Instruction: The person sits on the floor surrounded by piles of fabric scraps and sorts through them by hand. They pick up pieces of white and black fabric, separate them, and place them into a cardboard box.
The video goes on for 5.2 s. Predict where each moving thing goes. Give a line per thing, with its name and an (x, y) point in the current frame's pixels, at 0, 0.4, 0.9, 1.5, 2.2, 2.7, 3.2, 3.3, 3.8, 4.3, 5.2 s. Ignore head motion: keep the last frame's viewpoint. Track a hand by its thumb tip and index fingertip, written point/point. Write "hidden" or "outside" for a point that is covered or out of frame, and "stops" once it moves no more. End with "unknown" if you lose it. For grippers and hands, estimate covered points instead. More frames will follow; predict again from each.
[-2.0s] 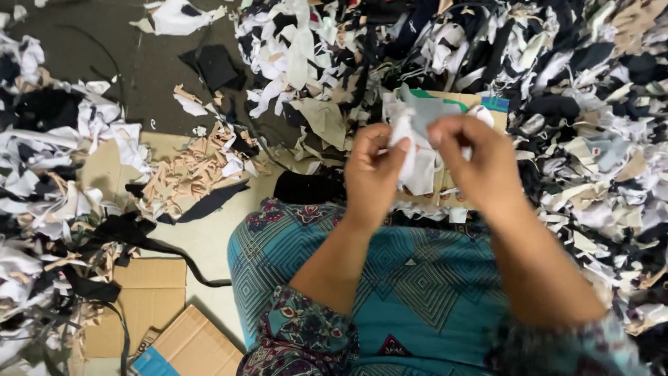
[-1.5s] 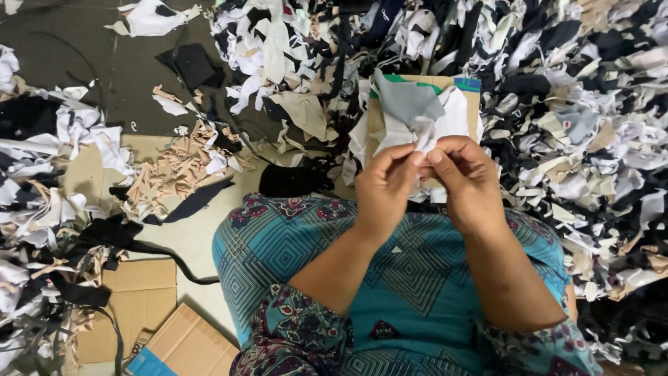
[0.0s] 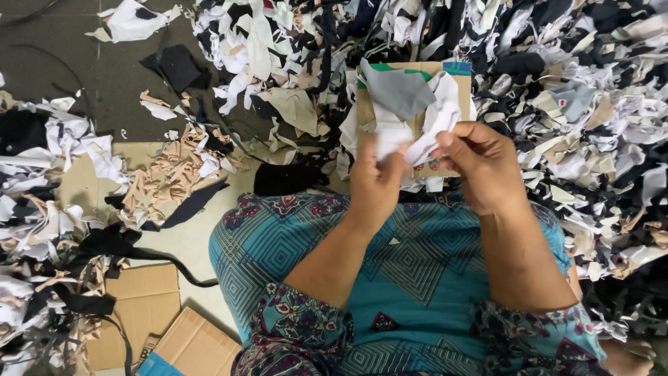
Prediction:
white fabric strip: (390, 140) (394, 150) (344, 141) (375, 120) (419, 134) (417, 139) (391, 142) (375, 140) (377, 135) (419, 141) (327, 127)
white fabric strip: (429, 141) (425, 132) (514, 35) (402, 80) stops
white fabric strip: hidden hidden hidden hidden hidden hidden (444, 144) (465, 133) (452, 102) (452, 117) (452, 117)
left hand: (399, 151)/(396, 140) (404, 149)/(405, 138) (341, 124)/(337, 112) (378, 129)/(375, 118) (413, 145)/(408, 136) (416, 143)/(412, 134) (372, 140)/(373, 132) (346, 131)/(348, 124) (371, 126)/(368, 123) (412, 143)/(411, 140) (300, 118)/(307, 116)
right hand: (444, 136)/(442, 134) (426, 146)/(426, 145) (508, 52)/(513, 55) (416, 104)/(407, 93) (421, 144)/(421, 144) (421, 147)/(416, 146) (467, 139)/(466, 137) (504, 119)/(505, 123) (468, 127)/(463, 125) (418, 158)/(423, 152) (445, 154)/(448, 151)

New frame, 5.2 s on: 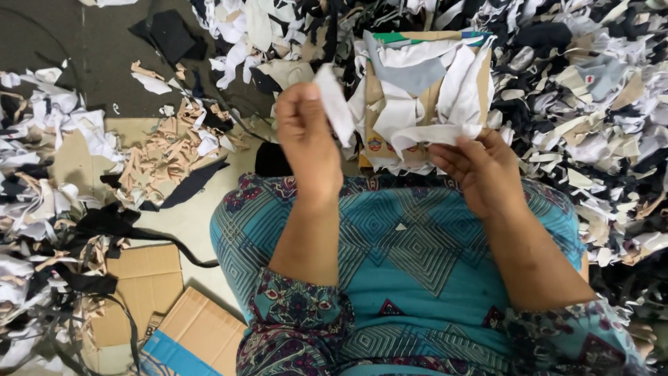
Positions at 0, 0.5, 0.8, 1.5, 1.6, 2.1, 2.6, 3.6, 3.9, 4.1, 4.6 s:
white fabric strip: (335, 104) (403, 129) (448, 140) (429, 82) (435, 91) hidden hidden (414, 55) stops
bunch of mixed black and white scraps: hidden hidden hidden hidden hidden hidden (642, 120) outside outside outside outside
left hand: (305, 94)/(312, 91) (401, 117)/(400, 116) (451, 155)/(444, 121) (405, 132)/(404, 129) (402, 127)/(395, 117) (437, 99)/(425, 59) (489, 97)/(475, 50) (572, 126)/(586, 86) (604, 150)/(626, 116) outside (630, 145)/(634, 127)
right hand: (460, 135)/(463, 132) (482, 137)/(495, 124) (448, 115)/(453, 112) (455, 32)/(459, 31) (467, 44)/(479, 38) (421, 92)/(431, 51) (515, 90)/(512, 29) (612, 206)/(641, 166) outside outside outside/(665, 167)

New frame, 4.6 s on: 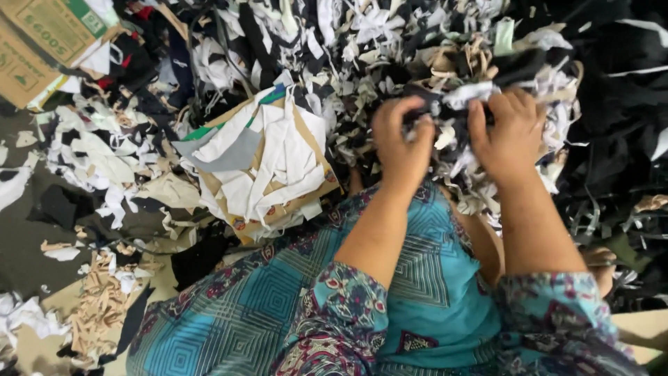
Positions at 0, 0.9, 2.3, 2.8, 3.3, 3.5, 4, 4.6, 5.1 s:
bunch of mixed black and white scraps: (459, 115) (491, 76) hidden hidden hidden hidden hidden hidden hidden
dark navy fabric scrap: hidden hidden (420, 62) (480, 82) (511, 103) (480, 123) (282, 202) (208, 181) (209, 180)
left hand: (428, 124)/(424, 106) (504, 61)/(492, 29) (409, 136)/(391, 119) (497, 90)/(501, 83) (504, 120)/(510, 114) (460, 135)/(452, 152) (287, 203)/(288, 186) (187, 209)/(211, 193) (172, 204)/(196, 197)
right hand: (474, 105)/(487, 117) (511, 53)/(553, 12) (440, 72)/(433, 43) (530, 131)/(517, 108) (554, 99)/(557, 102) (529, 109)/(527, 108) (302, 177)/(297, 175) (243, 150)/(245, 148) (244, 157)/(246, 160)

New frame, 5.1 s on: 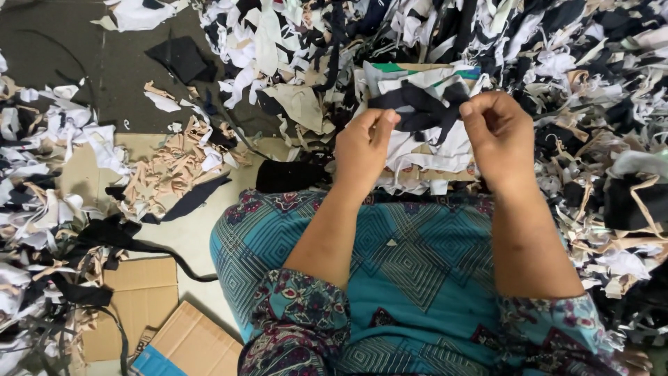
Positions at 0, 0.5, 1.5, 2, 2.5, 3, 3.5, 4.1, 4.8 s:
wide black fabric strip: (635, 202) (635, 202) (635, 202) outside (584, 179) (450, 131) (416, 82) (416, 95) (387, 92)
left hand: (389, 111)/(398, 118) (370, 129)/(394, 108) (477, 175)/(489, 142) (657, 211)/outside outside/(639, 180) (465, 95)/(452, 100) (366, 64)/(366, 59) (415, 113)/(423, 76) (427, 116)/(425, 79)
right hand: (466, 108)/(465, 111) (454, 127)/(454, 122) (536, 167)/(546, 132) outside (662, 214)/(660, 209) (551, 161)/(542, 156) (485, 69)/(490, 58) (435, 101)/(434, 73) (430, 118)/(439, 81)

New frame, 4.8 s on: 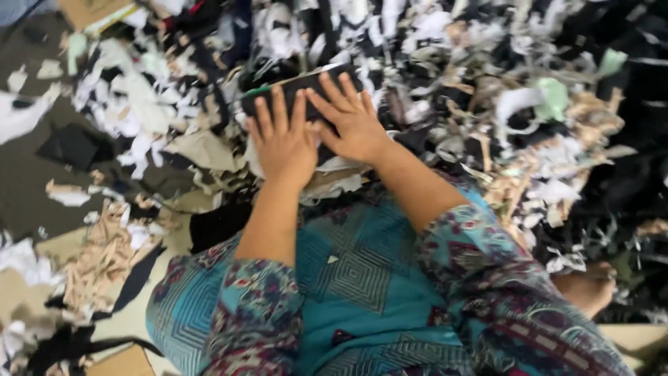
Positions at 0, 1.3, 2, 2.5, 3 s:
wide black fabric strip: (301, 96) (253, 97) stops
bunch of white and beige scraps: hidden (556, 113) (651, 85) (353, 100) (297, 142)
left hand: (315, 122)/(298, 88) (517, 170)/(515, 154) (548, 84)/(560, 74) (327, 99)/(320, 76) (281, 144)/(272, 131)
right hand: (314, 126)/(309, 87) (546, 135)/(562, 97) (655, 76)/(660, 81) (368, 84)/(381, 86) (316, 127)/(311, 108)

